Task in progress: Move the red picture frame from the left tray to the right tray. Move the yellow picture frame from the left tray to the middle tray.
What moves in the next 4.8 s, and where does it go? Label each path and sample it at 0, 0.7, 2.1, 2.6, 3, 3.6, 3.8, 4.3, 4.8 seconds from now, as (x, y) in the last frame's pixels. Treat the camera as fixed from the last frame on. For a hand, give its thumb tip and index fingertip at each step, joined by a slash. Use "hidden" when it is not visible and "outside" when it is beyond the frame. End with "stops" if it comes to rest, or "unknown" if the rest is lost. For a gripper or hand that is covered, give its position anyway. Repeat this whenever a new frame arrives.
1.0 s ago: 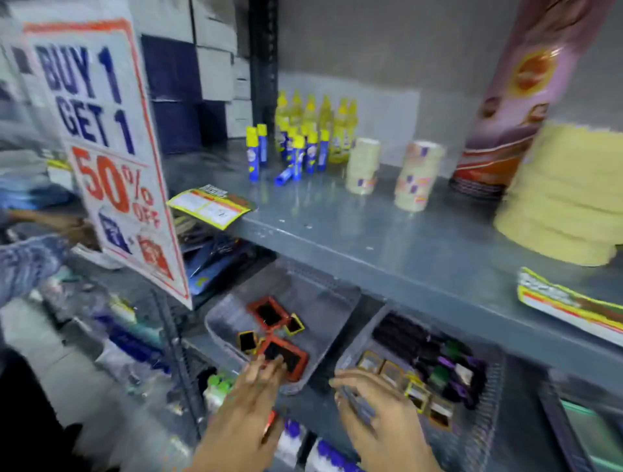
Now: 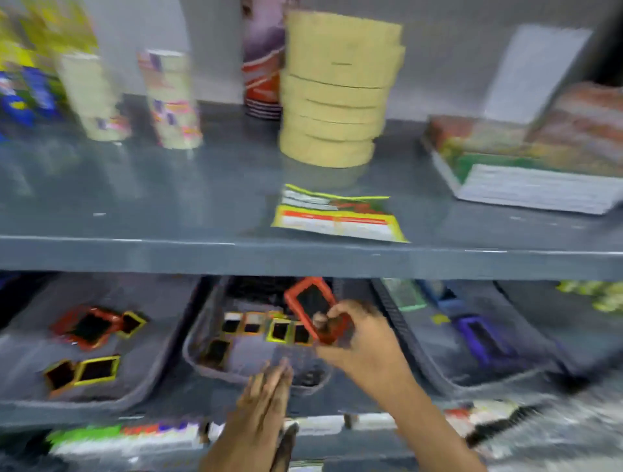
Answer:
red picture frame: (315, 309) (446, 349) hidden hidden hidden hidden hidden hidden hidden
red picture frame: (90, 327) (90, 327) (80, 317) (402, 307) (443, 351) (450, 352) stops
small yellow picture frame: (97, 370) (97, 370) (97, 370) (97, 370) (97, 370) (97, 370) (97, 370) (131, 333) (260, 355)
left hand: (291, 411)/(288, 363) (451, 434)/(447, 383) (120, 425)/(110, 390) (347, 414)/(344, 360) (440, 438)/(432, 388) (206, 411)/(188, 361) (103, 435)/(91, 403) (126, 436)/(132, 389) (217, 432)/(222, 375)
right hand: (319, 352)/(329, 324) (459, 354)/(453, 351) (71, 351)/(97, 308) (390, 336)/(409, 316) (462, 362)/(467, 355) (290, 336)/(290, 318) (127, 366)/(124, 355) (125, 350)/(113, 337) (253, 362)/(231, 345)

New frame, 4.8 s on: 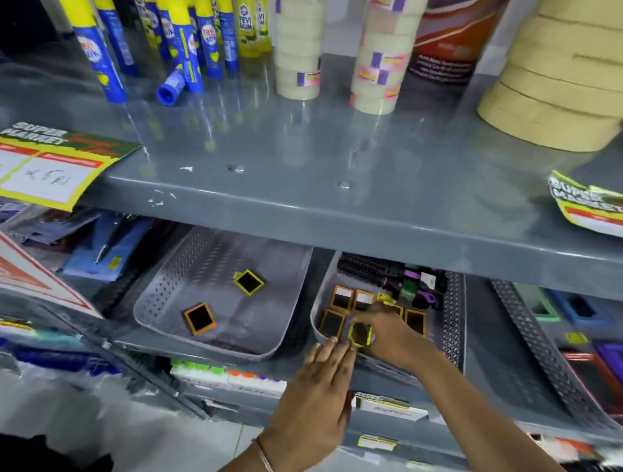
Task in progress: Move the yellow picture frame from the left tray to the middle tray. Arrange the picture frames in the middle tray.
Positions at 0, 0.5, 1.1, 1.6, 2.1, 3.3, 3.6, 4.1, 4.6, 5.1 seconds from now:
small yellow picture frame: (249, 282) (249, 282) (248, 283) (369, 293) (416, 356) (438, 360) stops
small orange picture frame: (200, 318) (200, 318) (204, 325) (320, 298) (388, 344) (405, 353) stops
left hand: (349, 407)/(350, 352) (281, 351)/(282, 317) (204, 302)/(201, 298) (316, 314)/(317, 306) (381, 344)/(385, 342) (340, 325)/(334, 289) (380, 311)/(381, 305) (372, 313)/(385, 301) (366, 310)/(351, 275) (578, 380)/(575, 366)
right hand: (371, 344)/(348, 322) (330, 314)/(328, 287) (266, 292)/(259, 282) (374, 317)/(371, 296) (440, 357)/(433, 353) (481, 354)/(484, 322) (419, 328)/(407, 317) (411, 326)/(400, 313) (586, 353)/(591, 334) outside

